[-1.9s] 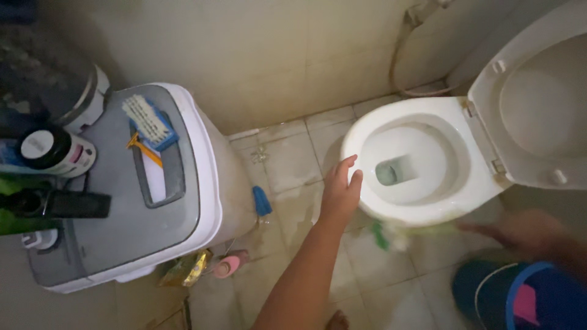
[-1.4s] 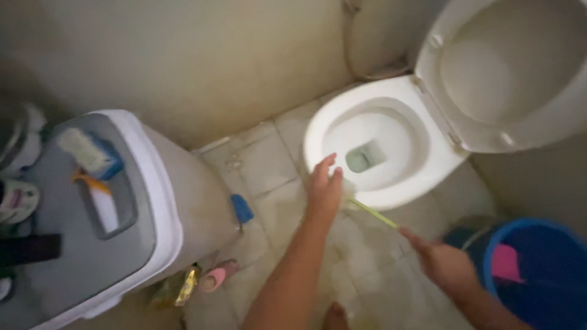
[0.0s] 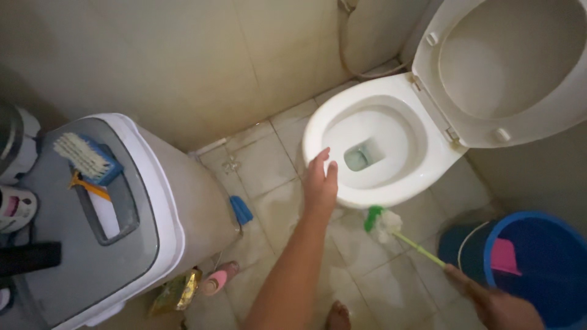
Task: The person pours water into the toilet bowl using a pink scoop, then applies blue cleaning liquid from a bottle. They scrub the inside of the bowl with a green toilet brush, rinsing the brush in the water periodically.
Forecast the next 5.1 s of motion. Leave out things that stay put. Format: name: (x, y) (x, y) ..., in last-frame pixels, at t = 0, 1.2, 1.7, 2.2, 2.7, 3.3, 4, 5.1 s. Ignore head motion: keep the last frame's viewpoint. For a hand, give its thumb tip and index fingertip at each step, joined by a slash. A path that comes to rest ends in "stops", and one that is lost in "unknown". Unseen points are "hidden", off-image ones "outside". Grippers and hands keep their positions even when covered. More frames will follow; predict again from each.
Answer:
green toilet brush: (413, 246) (367, 217) (349, 203) (335, 122) (351, 106) (354, 110) (372, 97) (407, 102)
left hand: (333, 164)/(329, 148) (343, 146)/(338, 133) (346, 142)/(341, 129) (328, 142)/(329, 136) (327, 133)/(325, 124) (328, 130)/(326, 122) (325, 126)/(324, 118) (350, 114)/(348, 105)
right hand: (476, 298)/(447, 266) (401, 260)/(395, 241) (386, 233)/(381, 218) (373, 142)/(360, 129) (380, 134)/(371, 123) (373, 141)/(369, 129) (383, 131)/(381, 119) (411, 137)/(416, 123)

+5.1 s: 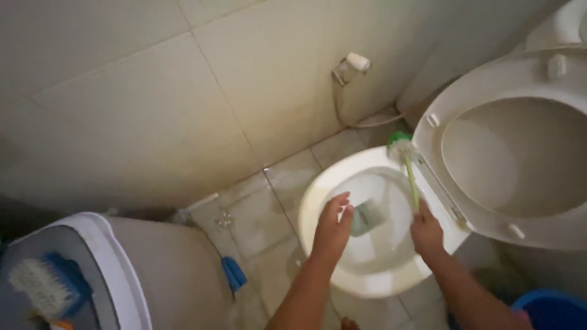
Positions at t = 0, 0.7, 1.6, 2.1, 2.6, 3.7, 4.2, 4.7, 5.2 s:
green toilet brush: (410, 175) (419, 188) (438, 320) (412, 294) (375, 304) (329, 270) (320, 250) (333, 218) (343, 210)
left hand: (351, 210)/(349, 196) (366, 215)/(365, 201) (385, 256)/(383, 240) (365, 262)/(357, 243) (325, 276)/(316, 258) (319, 290)/(306, 272) (317, 299)/(310, 282) (330, 260)/(319, 241) (334, 240)/(329, 227)
right hand: (416, 214)/(420, 198) (436, 235)/(436, 217) outside outside outside/(412, 321) (398, 277)/(358, 270) (386, 260)/(347, 251) (388, 233)/(360, 215) (392, 235)/(372, 216)

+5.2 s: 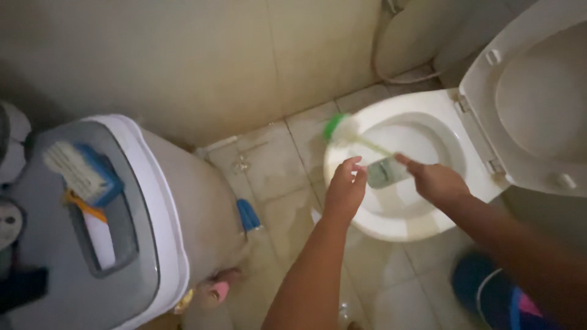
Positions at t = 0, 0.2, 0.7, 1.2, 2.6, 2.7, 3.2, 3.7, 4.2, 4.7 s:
green toilet brush: (371, 146) (390, 133) (377, 144) (456, 137) (450, 260) (451, 266) (435, 255) (361, 233) (364, 189) (401, 159)
left hand: (363, 168)/(358, 157) (364, 164)/(360, 154) (377, 154)/(375, 146) (382, 154)/(381, 146) (399, 203)/(393, 186) (393, 203)/(387, 187) (366, 203)/(360, 187) (352, 190)/(347, 176) (342, 153)/(339, 145) (366, 134)/(365, 126)
right hand: (420, 173)/(401, 154) (419, 168)/(405, 146) (420, 172)/(408, 152) (471, 177)/(471, 161) (504, 326)/(485, 289) (505, 329)/(486, 287) (494, 314)/(470, 278) (397, 270)/(385, 250) (383, 210)/(378, 202) (407, 173)/(399, 174)

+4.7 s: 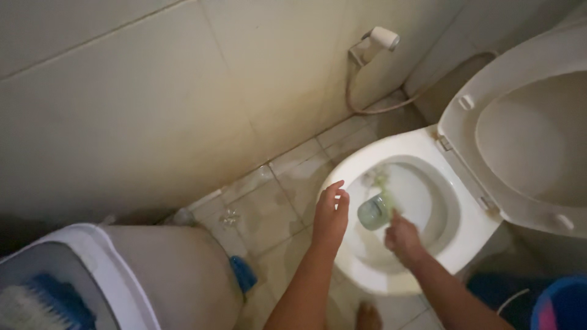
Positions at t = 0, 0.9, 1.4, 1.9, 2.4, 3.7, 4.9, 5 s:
green toilet brush: (387, 198) (359, 254) (394, 199) (387, 202) (371, 217) (445, 182) (362, 241) (360, 219)
left hand: (347, 193)/(344, 182) (357, 193)/(355, 182) (341, 187)/(337, 176) (344, 191)/(339, 180) (358, 191)/(354, 179) (430, 197)/(417, 180) (355, 192)/(344, 181) (349, 190)/(338, 178)
right hand: (395, 213)/(387, 214) (385, 273)/(370, 261) (400, 221)/(393, 226) (398, 218)/(393, 215) (379, 230)/(381, 240) (497, 207)/(468, 190) (393, 271)/(389, 264) (373, 233)/(369, 237)

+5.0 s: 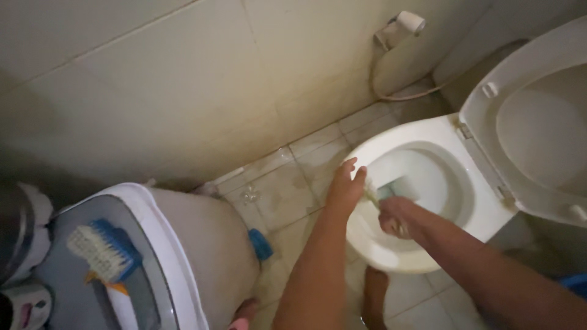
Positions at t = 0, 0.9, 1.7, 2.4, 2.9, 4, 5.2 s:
green toilet brush: (374, 200) (450, 195) (394, 177) (388, 232) (393, 205) (407, 194) (400, 205)
left hand: (364, 169)/(355, 158) (379, 172)/(374, 162) (372, 174)/(366, 165) (371, 183)/(366, 175) (369, 174)/(366, 166) (384, 162)/(383, 153) (384, 175)/(380, 167)
right hand: (385, 214)/(381, 218) (480, 242)/(467, 215) (396, 184)/(393, 190) (416, 261)/(405, 239) (409, 225)/(409, 219) (414, 207)/(417, 212) (423, 232)/(414, 216)

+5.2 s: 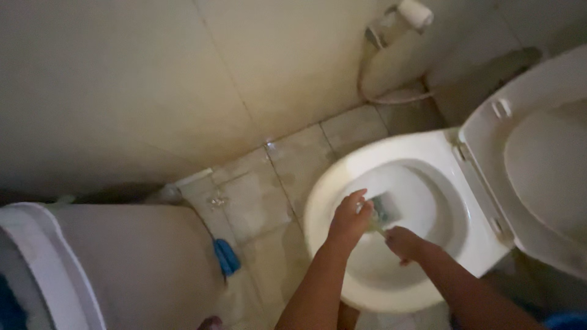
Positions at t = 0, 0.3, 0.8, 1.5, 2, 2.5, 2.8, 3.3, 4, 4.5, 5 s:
green toilet brush: (381, 229) (382, 235) (382, 227) (387, 227) (392, 224) (399, 215) (379, 206) (387, 214) (382, 224) (379, 230) (359, 246)
left hand: (369, 204)/(364, 192) (373, 207)/(366, 191) (374, 211)/(364, 194) (370, 213)/(360, 198) (366, 202)/(361, 189) (373, 202)/(366, 187) (367, 205)/(362, 190) (369, 201)/(363, 187) (378, 190)/(375, 175) (386, 198)/(383, 182) (388, 204)/(383, 187)
right hand: (403, 263)/(395, 243) (405, 255)/(396, 243) (398, 236)/(398, 240) (410, 242)/(407, 241) (416, 239)/(404, 227) (426, 218)/(424, 214) (404, 216)/(399, 209) (409, 233)/(405, 228) (364, 235)/(365, 230) (364, 258)/(370, 251) (356, 263)/(357, 253)

